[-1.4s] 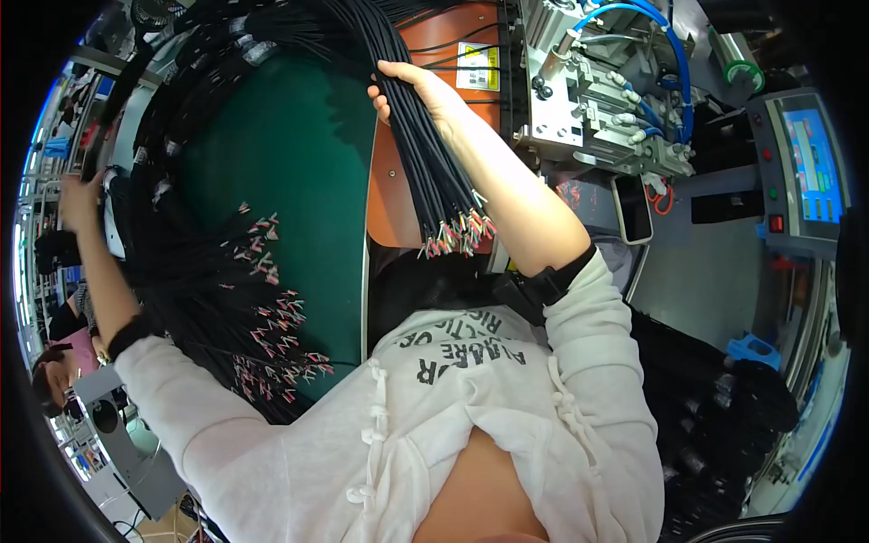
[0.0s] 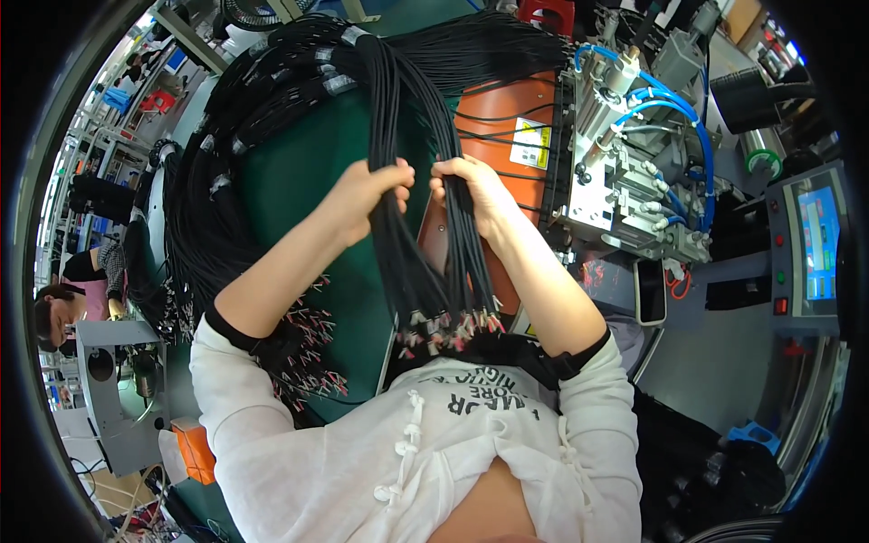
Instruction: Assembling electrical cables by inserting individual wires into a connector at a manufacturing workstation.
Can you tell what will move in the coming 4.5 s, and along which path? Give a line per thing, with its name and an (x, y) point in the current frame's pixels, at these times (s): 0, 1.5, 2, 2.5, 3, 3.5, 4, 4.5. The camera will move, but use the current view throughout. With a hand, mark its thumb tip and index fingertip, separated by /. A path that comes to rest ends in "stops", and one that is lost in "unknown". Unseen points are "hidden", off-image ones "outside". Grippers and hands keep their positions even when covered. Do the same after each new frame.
bundle of black cables with colored wire ends: (407, 136) (480, 170) (483, 177) (476, 187) (472, 187) (469, 190) (471, 176) (476, 167)
left hand: (410, 167)/(406, 170) (537, 265)/(556, 246) (556, 273)/(565, 259) (543, 275)/(551, 268) (541, 276)/(570, 265) (541, 277)/(569, 264) (546, 265)/(563, 255) (558, 274)/(571, 255)
right hand: (436, 159)/(429, 159) (544, 279)/(558, 266) (569, 270)/(586, 264) (578, 269)/(587, 271) (582, 268)/(587, 271) (578, 270)/(583, 272) (570, 267)/(577, 268) (571, 290)/(580, 291)

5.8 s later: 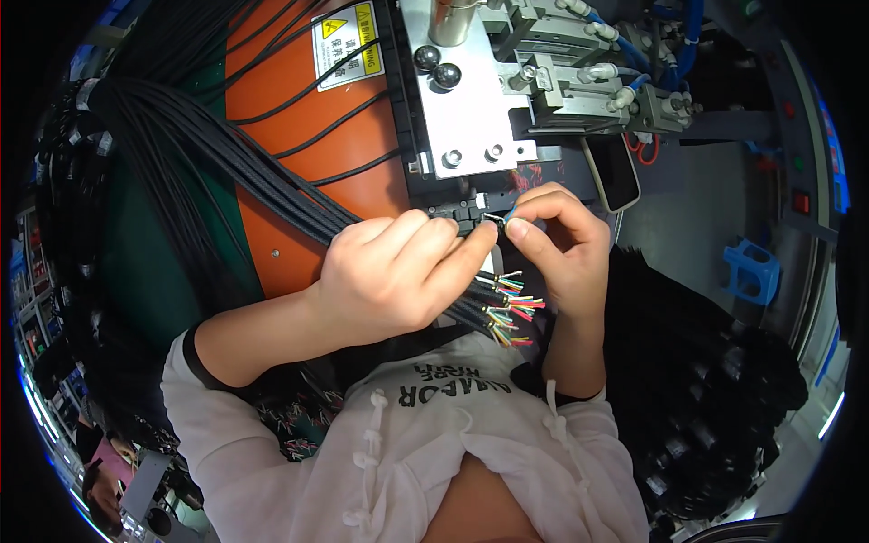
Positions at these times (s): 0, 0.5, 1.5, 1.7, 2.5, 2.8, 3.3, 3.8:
left hand: (438, 250)/(477, 222) (438, 249)/(477, 204) (442, 237)/(466, 209) (441, 231)/(459, 205) (451, 247)/(461, 222) (446, 245)/(455, 222) (448, 254)/(476, 222) (444, 241)/(459, 208)
right hand: (503, 232)/(515, 227) (496, 199)/(504, 201) (489, 201)/(498, 199) (494, 193)/(499, 194) (482, 225)/(508, 210) (484, 222)/(507, 214) (506, 207)/(518, 210) (493, 196)/(502, 199)

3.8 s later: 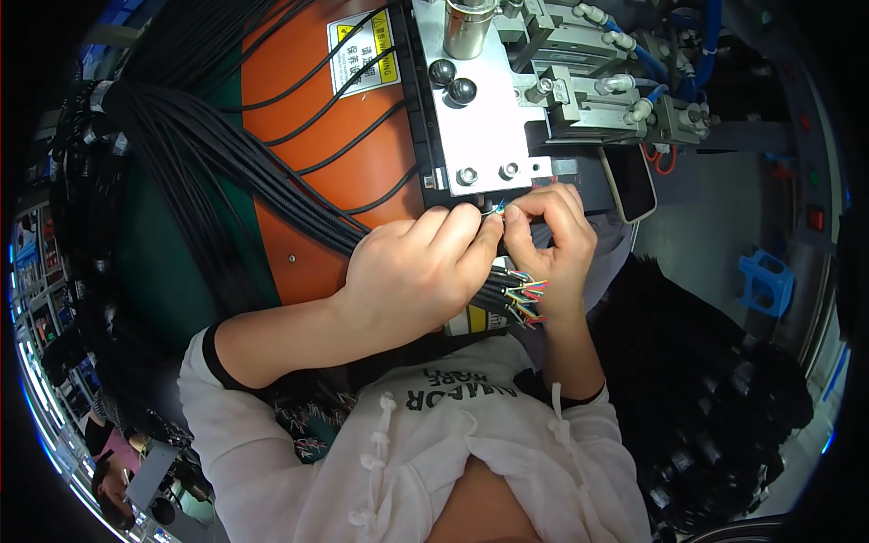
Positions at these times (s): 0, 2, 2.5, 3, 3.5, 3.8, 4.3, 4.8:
left hand: (460, 251)/(475, 219) (460, 258)/(484, 231) (456, 257)/(493, 218) (462, 239)/(474, 217) (445, 258)/(461, 237) (461, 267)/(485, 244) (473, 268)/(484, 240) (468, 264)/(480, 241)
right hand: (510, 207)/(518, 211) (520, 248)/(534, 244) (509, 215)/(517, 216) (504, 209)/(508, 212) (511, 275)/(517, 270) (504, 264)/(516, 250) (495, 267)/(524, 240) (509, 241)/(529, 231)

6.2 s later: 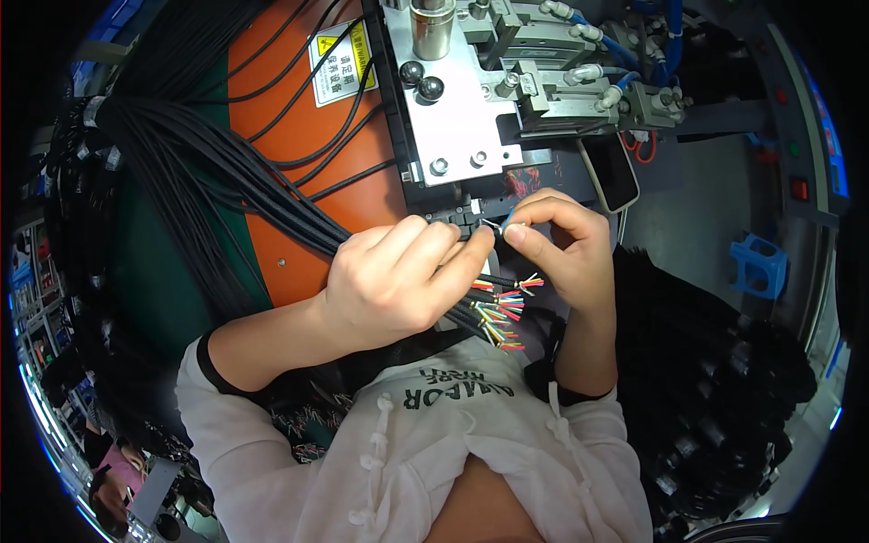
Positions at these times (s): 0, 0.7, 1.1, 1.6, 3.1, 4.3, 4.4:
left hand: (442, 258)/(471, 229) (443, 244)/(458, 214) (442, 235)/(453, 210) (426, 246)/(435, 224) (442, 257)/(477, 218) (440, 244)/(463, 212) (439, 241)/(462, 211)
right hand: (503, 239)/(512, 234) (490, 201)/(498, 204) (486, 196)/(494, 195) (500, 250)/(508, 244) (494, 210)/(507, 214) (487, 207)/(495, 204) (487, 206)/(493, 202)

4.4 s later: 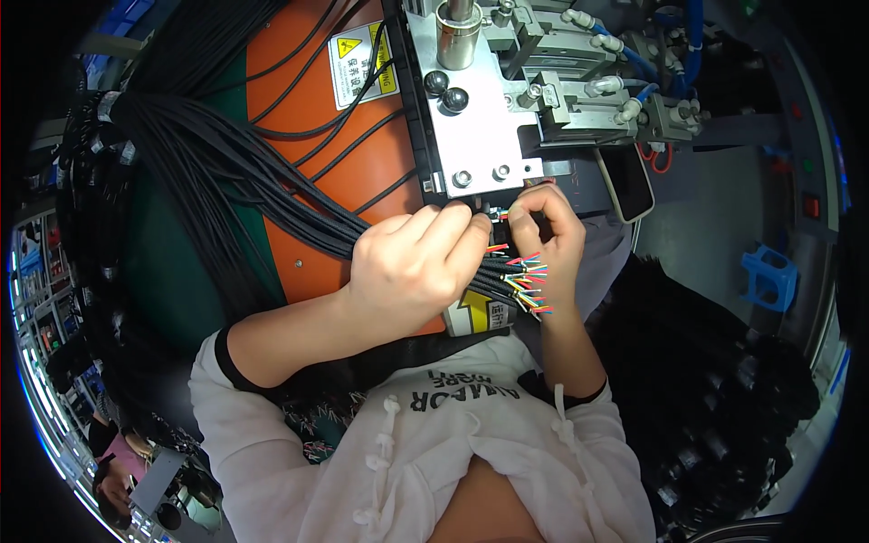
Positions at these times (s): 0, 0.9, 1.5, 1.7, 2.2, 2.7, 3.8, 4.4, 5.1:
left hand: (456, 247)/(479, 218) (451, 260)/(480, 229) (474, 259)/(475, 233) (473, 261)/(470, 240) (456, 264)/(462, 251) (467, 267)/(495, 244) (461, 239)/(473, 220) (475, 259)/(480, 236) (471, 263)/(483, 243)
right hand: (503, 213)/(510, 209) (485, 274)/(490, 256) (493, 241)/(528, 213) (493, 239)/(515, 217) (506, 243)/(523, 242) (508, 248)/(520, 241) (500, 211)/(509, 212) (502, 270)/(520, 258) (501, 256)/(517, 241)

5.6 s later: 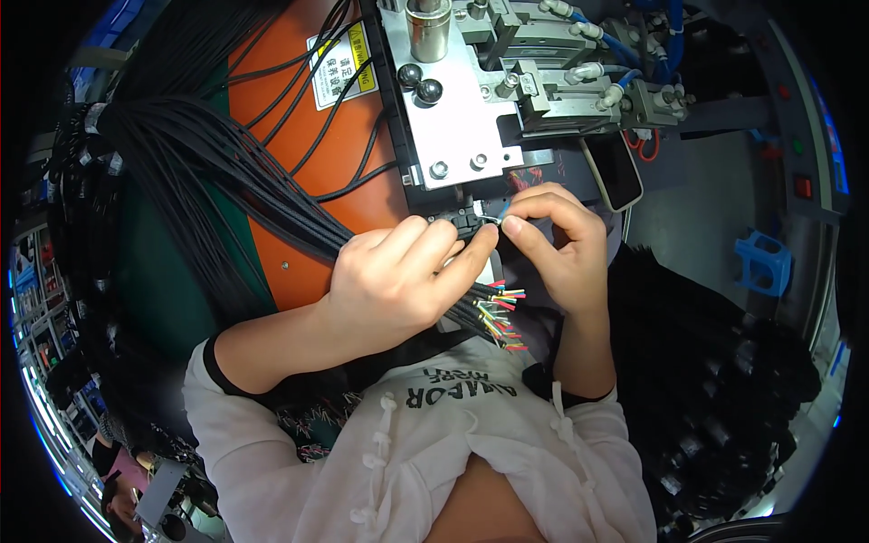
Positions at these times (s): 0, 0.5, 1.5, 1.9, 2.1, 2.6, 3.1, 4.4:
left hand: (443, 257)/(475, 226) (435, 255)/(470, 213) (461, 261)/(477, 233) (462, 256)/(463, 229) (458, 254)/(463, 232) (439, 246)/(465, 219) (439, 254)/(474, 210) (468, 257)/(479, 234)
right hand: (504, 226)/(515, 222) (497, 202)/(504, 205) (490, 263)/(503, 255) (481, 256)/(508, 231) (472, 259)/(491, 236) (504, 244)/(520, 234) (493, 212)/(502, 212) (499, 262)/(511, 245)

